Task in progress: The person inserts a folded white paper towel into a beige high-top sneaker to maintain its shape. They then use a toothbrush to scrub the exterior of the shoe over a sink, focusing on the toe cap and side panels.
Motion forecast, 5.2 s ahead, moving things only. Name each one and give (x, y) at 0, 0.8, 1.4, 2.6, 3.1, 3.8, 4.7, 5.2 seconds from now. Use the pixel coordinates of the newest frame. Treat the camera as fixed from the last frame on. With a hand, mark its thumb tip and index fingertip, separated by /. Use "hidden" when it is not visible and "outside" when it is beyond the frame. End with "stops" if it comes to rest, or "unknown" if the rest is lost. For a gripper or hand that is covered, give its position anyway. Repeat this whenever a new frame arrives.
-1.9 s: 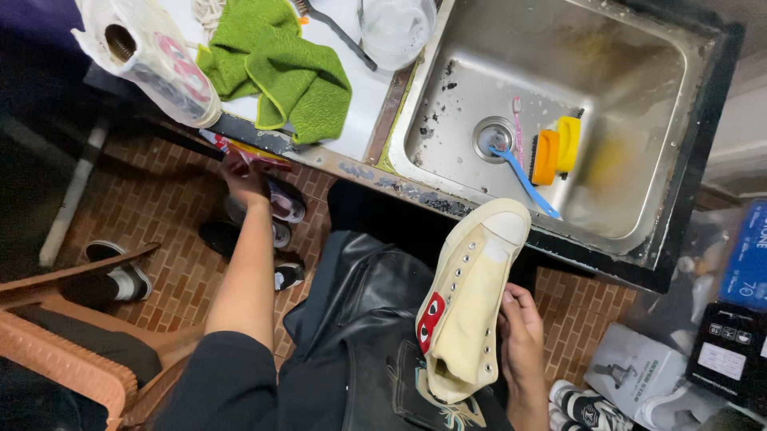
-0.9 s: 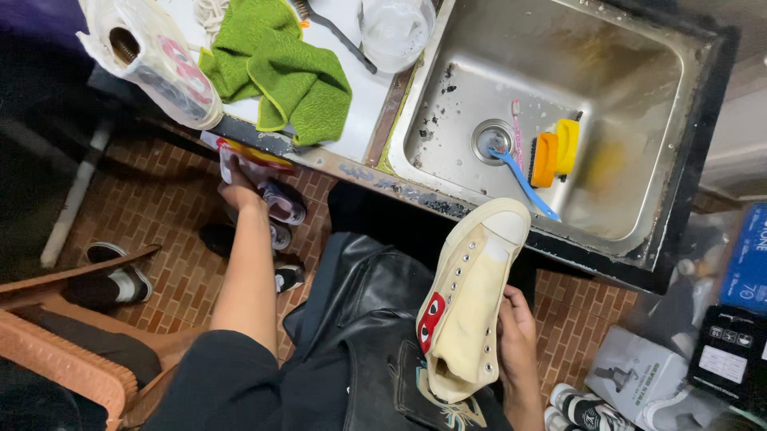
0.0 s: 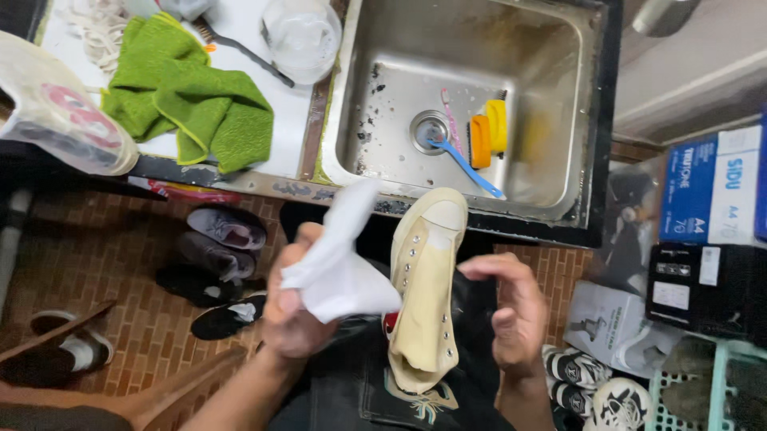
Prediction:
white paper towel: (339, 266) (512, 330) (498, 402) (462, 389) (455, 350) (441, 376) (436, 367) (424, 336)
left hand: (294, 308)/(309, 287) (437, 327)/(425, 223) (482, 428)/(514, 351) (444, 425)/(431, 403) (435, 371)/(423, 352) (414, 407)/(412, 378) (415, 414)/(409, 384) (394, 352)/(384, 331)
right hand: (504, 320)/(479, 277) (533, 400)/(521, 366) outside (489, 253)/(484, 197) (517, 254)/(512, 224) (476, 218)/(481, 198) (481, 207)/(486, 164) (500, 250)/(496, 203)

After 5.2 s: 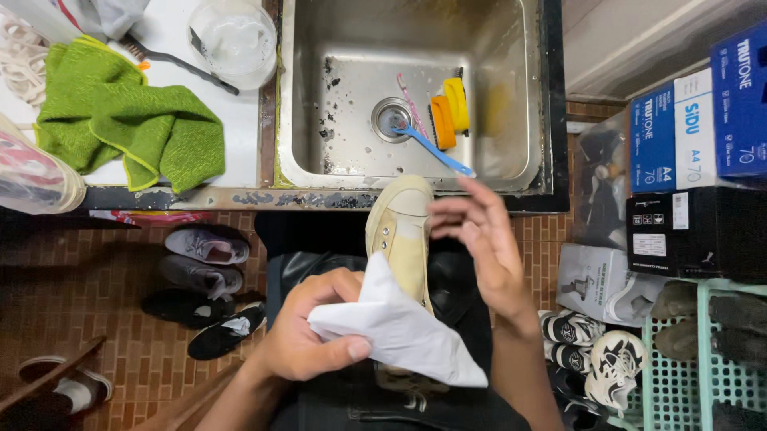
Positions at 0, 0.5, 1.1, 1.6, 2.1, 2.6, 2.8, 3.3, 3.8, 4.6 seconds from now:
white paper towel: (395, 329) (396, 248) (417, 261) (426, 255) (440, 251) (427, 249) (428, 273) (454, 316) (475, 283) (403, 251)
left hand: (366, 350)/(356, 329) (374, 257)/(361, 224) (360, 263)/(339, 225) (358, 275)/(344, 242) (380, 282)/(373, 255) (362, 263)/(359, 259) (366, 291)/(361, 279) (413, 329)/(422, 256) (422, 329)/(419, 291) (409, 268)/(419, 228)
right hand: (467, 233)/(460, 187) (475, 279)/(473, 255) (492, 270)/(507, 252) (494, 265)/(504, 257) (486, 273)/(495, 266) (492, 263)/(496, 265) (514, 281)/(512, 280) (502, 313)/(501, 306) (582, 237)/(587, 237) (378, 411)/(386, 350)

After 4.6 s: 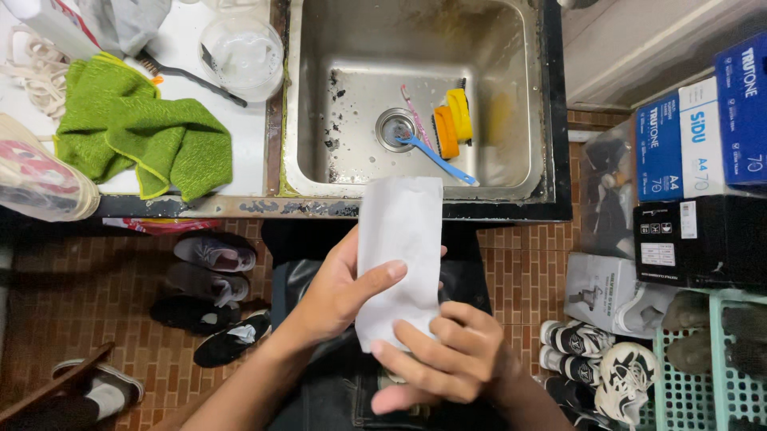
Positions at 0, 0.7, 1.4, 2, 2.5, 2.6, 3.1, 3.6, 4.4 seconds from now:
white paper towel: (399, 257) (455, 329) (453, 375) (410, 306) (408, 296) (407, 297) (406, 293) (407, 292) (411, 284)
beige high-top sneaker: (411, 208) (411, 208) (411, 208) (411, 208) (411, 208) (411, 208) (411, 208) (411, 208) (411, 264)
left hand: (404, 274)/(415, 235) (426, 329)/(432, 314) (449, 426)/(446, 409) (387, 250)/(386, 250) (384, 239)/(383, 241) (382, 240)/(381, 240) (386, 231)/(380, 235) (387, 228)/(380, 231) (412, 290)/(416, 293)
right hand: (374, 416)/(382, 354) (475, 338)/(481, 331) (517, 399)/(510, 400) (430, 252)/(433, 249) (428, 242)/(434, 232) (436, 238)/(436, 231) (437, 229)/(439, 228) (437, 226)/(442, 225) (437, 341)/(447, 314)

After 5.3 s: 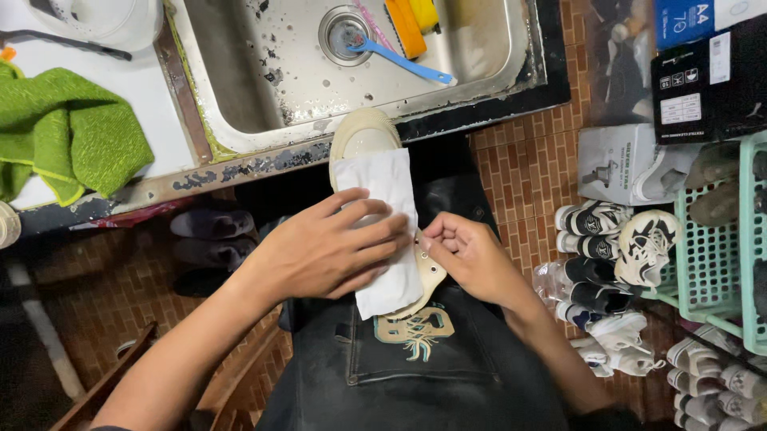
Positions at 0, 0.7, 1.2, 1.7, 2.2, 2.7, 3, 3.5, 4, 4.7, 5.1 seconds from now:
white paper towel: (386, 233) (384, 236) (365, 235) (350, 239) (349, 240) (361, 241) (355, 248) (366, 247) (366, 244) (358, 257) (355, 256)
beige high-top sneaker: (386, 218) (385, 219) (366, 216) (337, 227) (337, 231) (344, 232) (343, 236) (356, 231) (354, 238) (347, 248) (343, 251)
left hand: (389, 271)/(398, 249) (386, 276)/(399, 249) (341, 270)/(325, 265) (358, 319)/(333, 300) (344, 306)/(334, 303) (346, 305)/(328, 308) (347, 275)/(327, 282) (350, 256)/(338, 262) (334, 251)/(323, 271) (312, 252)/(305, 269) (331, 249)/(314, 245)
right hand: (426, 250)/(422, 246) (430, 255)/(428, 250) (413, 254)/(412, 240) (354, 291)/(343, 274) (349, 294)/(342, 280) (356, 290)/(356, 272) (360, 286)/(353, 272) (354, 261)/(347, 246) (355, 252)/(351, 234) (346, 261)/(339, 243) (355, 224)/(355, 214)

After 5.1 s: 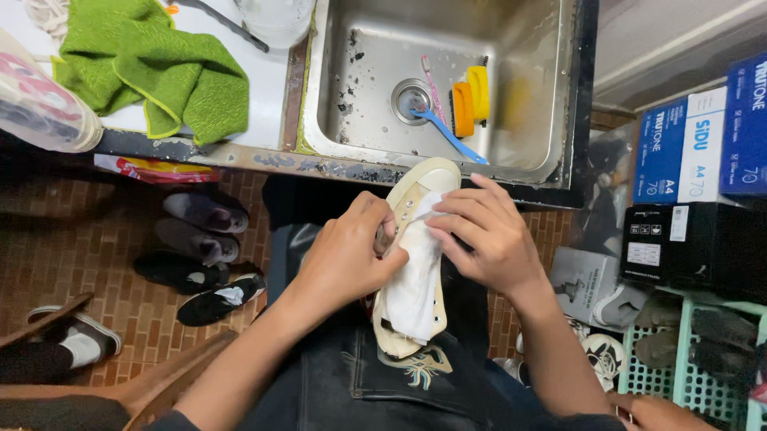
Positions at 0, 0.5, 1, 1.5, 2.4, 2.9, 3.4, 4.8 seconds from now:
white paper towel: (415, 266) (412, 263) (412, 263) (428, 265) (424, 259) stops
beige high-top sneaker: (412, 256) (413, 253) (413, 255) (428, 257) stops
left hand: (400, 252)/(386, 245) (405, 230)/(392, 231) (393, 226)/(388, 230) (405, 235)/(401, 230) (404, 231)/(399, 223) (403, 232)/(398, 224) (405, 233)/(401, 223) (408, 236)/(394, 241)
right hand: (434, 237)/(432, 230) (420, 235)/(425, 224) (421, 236)/(416, 219) (432, 232)/(431, 206) (419, 204)/(433, 194) (421, 212)/(423, 185) (430, 205)/(426, 189) (465, 232)/(456, 211)

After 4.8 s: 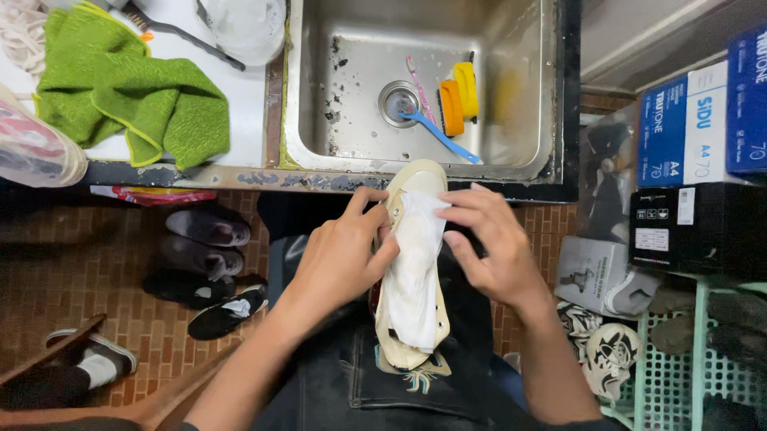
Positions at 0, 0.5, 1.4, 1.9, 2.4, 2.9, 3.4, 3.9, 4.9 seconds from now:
white paper towel: (415, 268) (430, 270) (431, 273) (434, 274) (439, 272) (438, 273) (438, 277) (435, 277) (426, 276)
beige high-top sneaker: (412, 263) (423, 262) (419, 261) (425, 265) (429, 262) (431, 260) (430, 263) (428, 264) (420, 262)
left hand: (391, 247)/(377, 252) (429, 282)/(433, 251) (428, 283)/(448, 243) (431, 287)/(438, 244) (437, 285)/(440, 240) (440, 283)/(453, 247) (439, 286)/(450, 242) (436, 289)/(445, 232) (432, 280)/(440, 237)
right hand: (448, 241)/(437, 219) (441, 286)/(447, 290) (444, 275)/(446, 250) (449, 273)/(443, 255) (455, 270)/(445, 254) (458, 269)/(447, 249) (457, 273)/(448, 258) (450, 278)/(455, 255) (446, 263)/(456, 252)

